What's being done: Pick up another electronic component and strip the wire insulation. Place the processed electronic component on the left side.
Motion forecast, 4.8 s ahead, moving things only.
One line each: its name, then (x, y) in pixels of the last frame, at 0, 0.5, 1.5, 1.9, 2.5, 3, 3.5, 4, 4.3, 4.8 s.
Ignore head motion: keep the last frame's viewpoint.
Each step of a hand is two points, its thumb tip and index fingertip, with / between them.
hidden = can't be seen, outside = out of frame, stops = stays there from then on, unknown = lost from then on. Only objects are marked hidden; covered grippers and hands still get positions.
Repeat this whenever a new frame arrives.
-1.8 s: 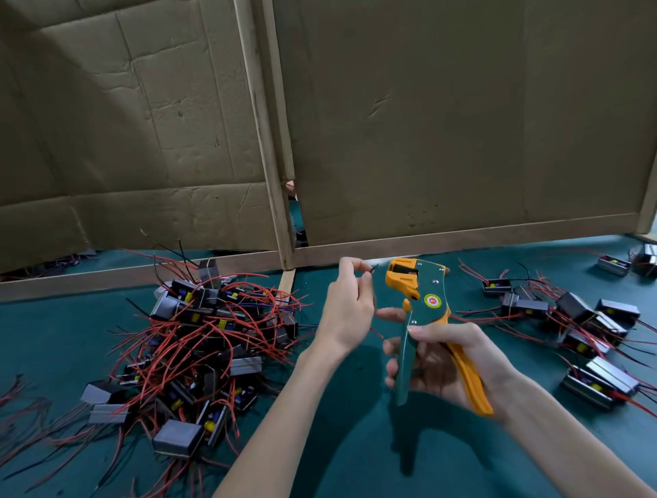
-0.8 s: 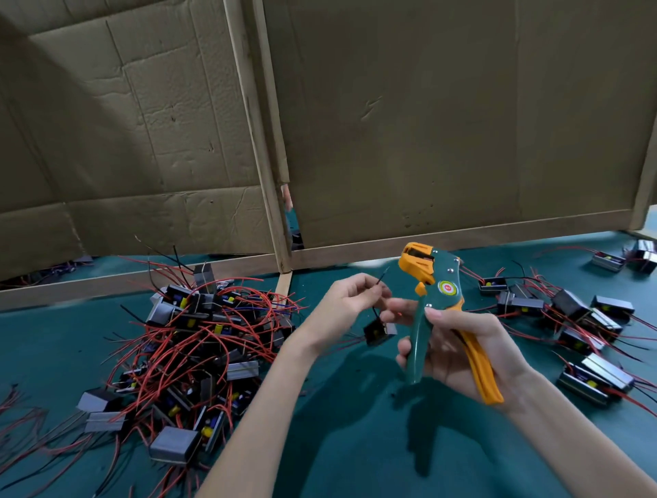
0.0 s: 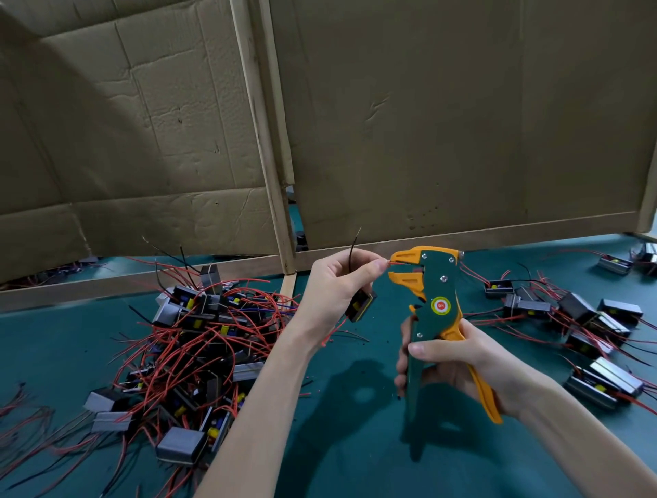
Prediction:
green and orange wire stripper: (439, 309) (441, 309) (450, 299) (464, 296) (360, 322) (313, 327) (315, 333) (322, 335) (334, 342) (356, 354)
small black wired component: (358, 305) (354, 309) (254, 262) hidden hidden hidden hidden hidden hidden hidden
small black wired component: (534, 308) (534, 308) (534, 308) (534, 308) (534, 308) (513, 281) (417, 345) (406, 347) (447, 360) (448, 383)
left hand: (385, 262)/(387, 270) (385, 269)/(383, 276) (234, 218)/(237, 211) (352, 248)/(338, 244) (354, 322)/(401, 343) (298, 340)/(346, 337) (302, 341)/(353, 344) (308, 346)/(364, 358) (318, 343)/(376, 356) (330, 354)/(394, 392)
right hand: (406, 354)/(399, 344) (406, 357)/(400, 346) (403, 335)/(405, 325) (450, 281)/(442, 314) (440, 294)/(438, 301) (499, 285)/(503, 276) (425, 357)/(410, 340) (400, 367)/(403, 369) (410, 331)/(416, 347) (430, 326)/(459, 338)

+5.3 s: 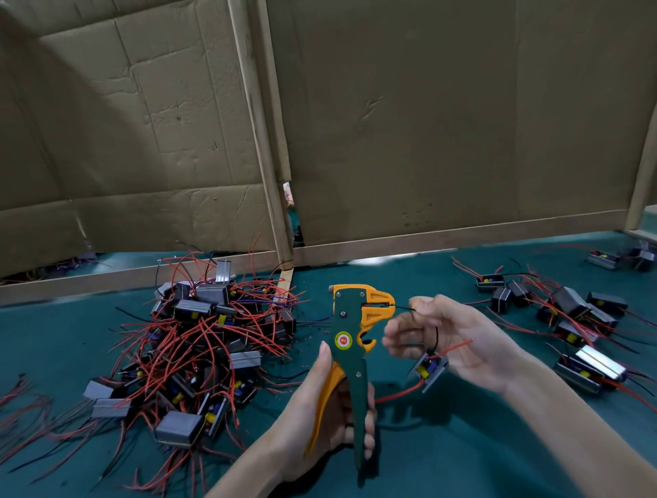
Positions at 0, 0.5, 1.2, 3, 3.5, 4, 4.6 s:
green and orange wire stripper: (344, 343) (333, 335) (355, 349) (325, 340) (333, 337) (328, 337) (327, 336)
small black wired component: (431, 369) (422, 347) (435, 351) (260, 415) (249, 406) (241, 400) (241, 400)
small black wired component: (491, 281) (491, 281) (491, 281) (491, 281) (491, 281) (465, 288) (435, 297)
left hand: (320, 335)/(348, 357) (322, 341)/(383, 384) (350, 348)/(393, 393) (332, 338)/(385, 377) (333, 337)/(381, 383) (331, 340)/(381, 374) (330, 340)/(380, 377)
right hand: (414, 308)/(435, 327) (419, 296)/(415, 314) (408, 299)/(415, 319) (317, 314)/(317, 310) unknown

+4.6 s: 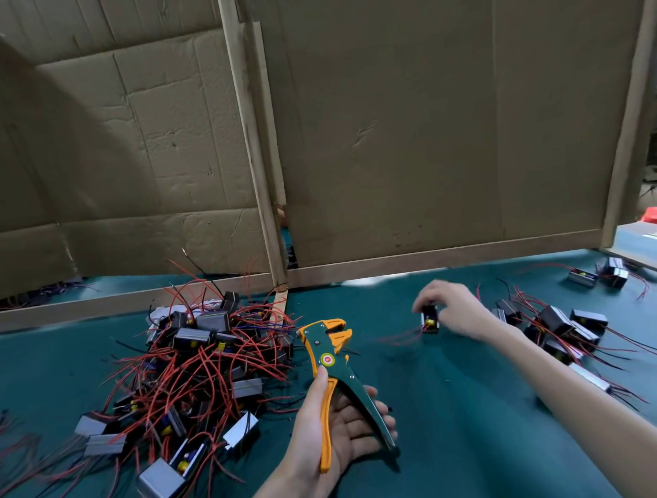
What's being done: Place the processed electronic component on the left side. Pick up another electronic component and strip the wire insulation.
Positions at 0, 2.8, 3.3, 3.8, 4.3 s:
green and orange wire stripper: (327, 362) (346, 378) (351, 381) (357, 384) (336, 366)
small black wired component: (430, 319) (443, 396) (449, 398) (451, 403) (424, 378)
left hand: (330, 367)/(380, 402) (336, 375)/(376, 438) unknown
right hand: (450, 314)/(418, 315) (400, 334)/(415, 356) (420, 342)/(443, 353) (413, 345)/(423, 348) (403, 326)/(415, 345)

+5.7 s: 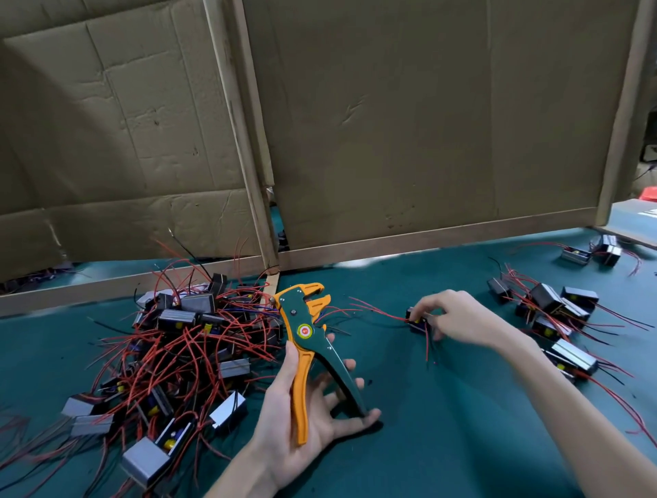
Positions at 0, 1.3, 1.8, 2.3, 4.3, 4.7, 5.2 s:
green and orange wire stripper: (305, 334) (323, 344) (322, 347) (321, 351) (320, 350) (311, 349) (309, 348)
small black wired component: (418, 321) (419, 329) (415, 336) (414, 338) (416, 352) (367, 288) hidden
small black wired component: (500, 290) (500, 290) (500, 290) (500, 290) (500, 290) (500, 290) (456, 303)
left hand: (299, 338)/(342, 337) (310, 311)/(352, 348) unknown
right hand: (442, 319)/(412, 324) (400, 296)/(417, 313) (387, 293)/(409, 319) (383, 297)/(405, 321) (372, 311)/(395, 331) (388, 271)/(380, 283) (476, 296)/(464, 268)

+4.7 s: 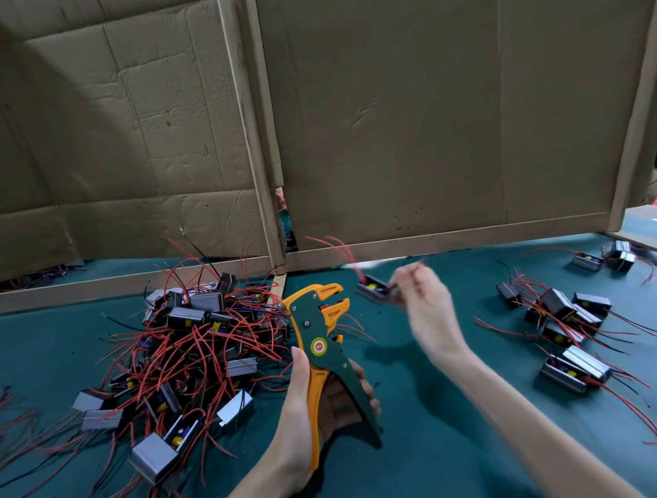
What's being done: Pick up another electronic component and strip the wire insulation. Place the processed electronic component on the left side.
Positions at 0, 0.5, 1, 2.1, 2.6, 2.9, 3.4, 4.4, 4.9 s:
small black wired component: (509, 295) (464, 307) (435, 314) (419, 328) (409, 335) (410, 337) (407, 329) (409, 326) (398, 295)
right hand: (396, 273)/(388, 284) (485, 299)/(472, 272) (460, 323)/(445, 333) (400, 303)/(407, 311) (384, 308)/(401, 316) (384, 311)/(400, 318) (384, 285)/(381, 320) (383, 290)/(393, 308) (398, 277)/(391, 284)

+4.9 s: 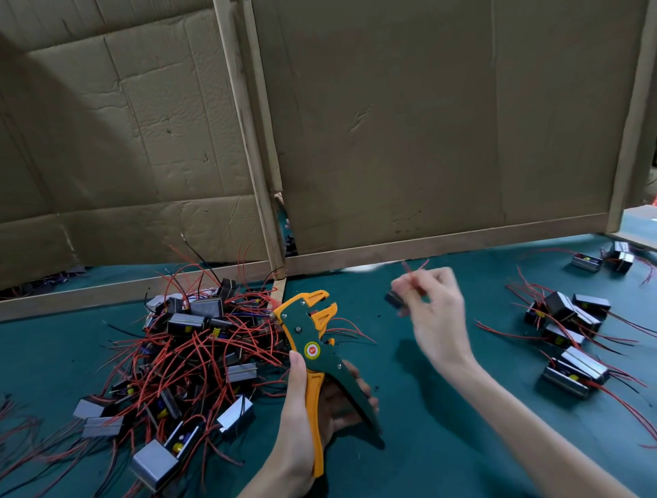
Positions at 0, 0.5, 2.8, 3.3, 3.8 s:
small black wired component: (560, 306) (560, 306) hidden (404, 343) (402, 354)
right hand: (397, 281)/(390, 288) (491, 301)/(494, 269) unknown

